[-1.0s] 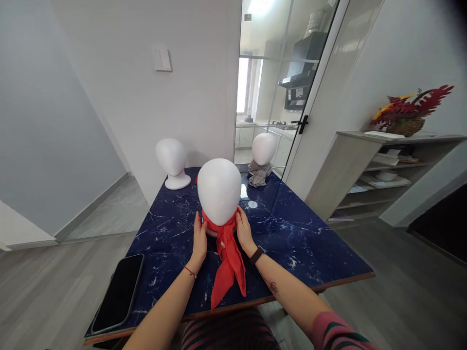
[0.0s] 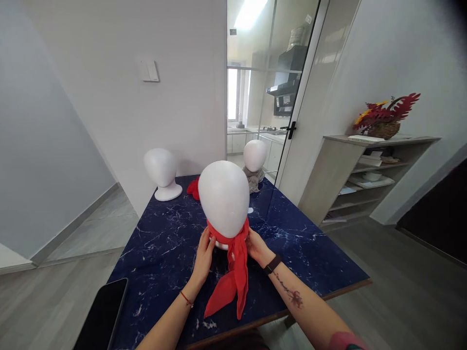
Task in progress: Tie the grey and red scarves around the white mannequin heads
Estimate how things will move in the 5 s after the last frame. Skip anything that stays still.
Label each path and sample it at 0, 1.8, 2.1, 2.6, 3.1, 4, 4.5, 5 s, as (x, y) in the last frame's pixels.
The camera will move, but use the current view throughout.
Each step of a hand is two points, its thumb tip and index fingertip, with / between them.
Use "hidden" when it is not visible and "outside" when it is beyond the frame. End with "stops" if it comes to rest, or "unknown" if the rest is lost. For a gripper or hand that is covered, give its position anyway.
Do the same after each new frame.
white mannequin head: (224, 199) (273, 172) stops
coral red scarf: (236, 258) (276, 203) stops
white mannequin head: (162, 172) (162, 172) (162, 172) (162, 172) (162, 172) (162, 172) (161, 172) (183, 182)
long bright red scarf: (193, 190) (193, 190) (193, 190) (193, 190) (193, 190) (200, 185) (208, 200) (223, 209)
left hand: (214, 236)/(212, 225) (230, 236)/(229, 227) (218, 232)/(219, 226) (202, 234)/(205, 228) (199, 236)/(202, 230) (172, 199)/(163, 194) (175, 187)/(157, 186) (199, 204)/(181, 201)
right hand: (245, 223)/(239, 228) (291, 189)/(293, 187) (234, 219)/(232, 218) (204, 241)/(201, 246) (203, 241)/(201, 247) (203, 199)/(201, 193) (221, 230)/(217, 229) (241, 226)/(242, 224)

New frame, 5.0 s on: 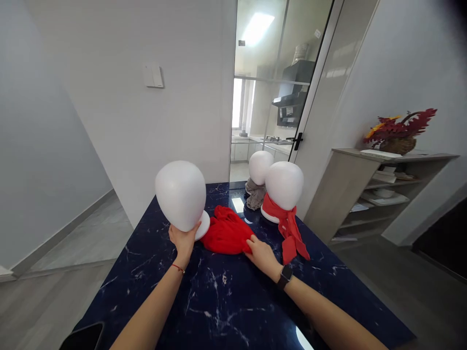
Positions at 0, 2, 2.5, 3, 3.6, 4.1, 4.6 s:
white mannequin head: (182, 198) (192, 241) stops
long bright red scarf: (228, 233) (256, 274) outside outside (247, 344) (256, 339) (259, 345)
right hand: (247, 251)/(247, 249) (253, 225)/(249, 226) outside outside/(230, 325) (321, 269)/(313, 258) (354, 242)/(343, 242) (292, 264)/(280, 257)

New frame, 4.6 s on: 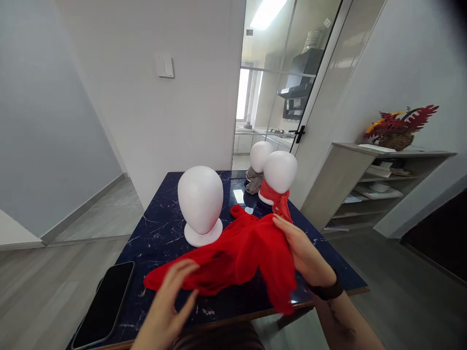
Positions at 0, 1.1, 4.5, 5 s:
long bright red scarf: (244, 253) (210, 267) (249, 215) (239, 231)
right hand: (273, 217)/(266, 216) (257, 227)/(254, 217) unknown

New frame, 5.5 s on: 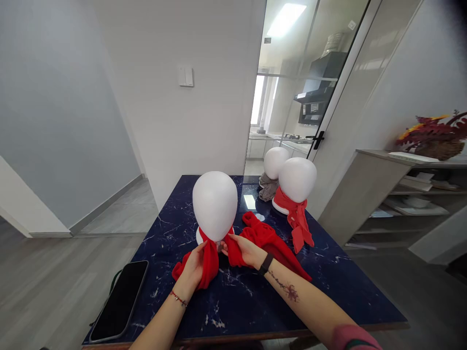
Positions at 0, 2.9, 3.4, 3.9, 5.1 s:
long bright red scarf: (252, 241) (267, 221) (217, 228) (217, 241) (227, 273)
right hand: (228, 234)/(223, 237) (346, 176)/(317, 193) (200, 141)/(197, 141) (255, 174)/(254, 173) (275, 343)/(259, 338)

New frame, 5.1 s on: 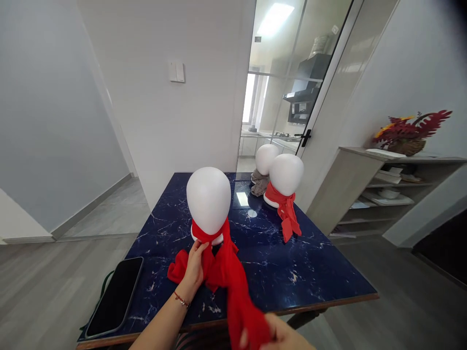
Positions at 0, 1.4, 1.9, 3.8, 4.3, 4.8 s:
long bright red scarf: (223, 262) (207, 241) (206, 243) (201, 258) (215, 250) (220, 250)
right hand: (266, 317)/(252, 316) (304, 200)/(311, 208) (266, 232)/(266, 229) (200, 258)/(198, 261) (328, 275)/(304, 271) (291, 221)/(291, 221)

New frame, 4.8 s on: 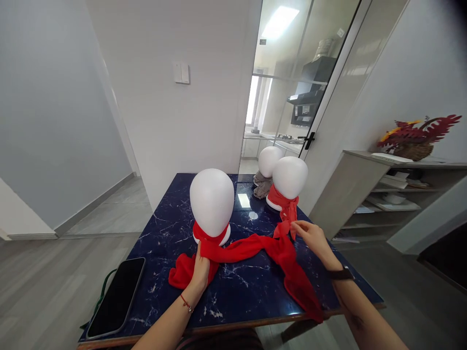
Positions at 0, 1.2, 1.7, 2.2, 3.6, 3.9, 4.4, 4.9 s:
long bright red scarf: (223, 253) (224, 246) (200, 237) (209, 243) (210, 264) (212, 259) (210, 262) (209, 266)
left hand: (212, 240)/(207, 232) (209, 243)/(208, 235) (211, 242)/(208, 233) (212, 241)/(210, 236) (200, 266)/(208, 265) (212, 272)/(216, 279) (199, 264)/(199, 262) (188, 272)/(184, 252)

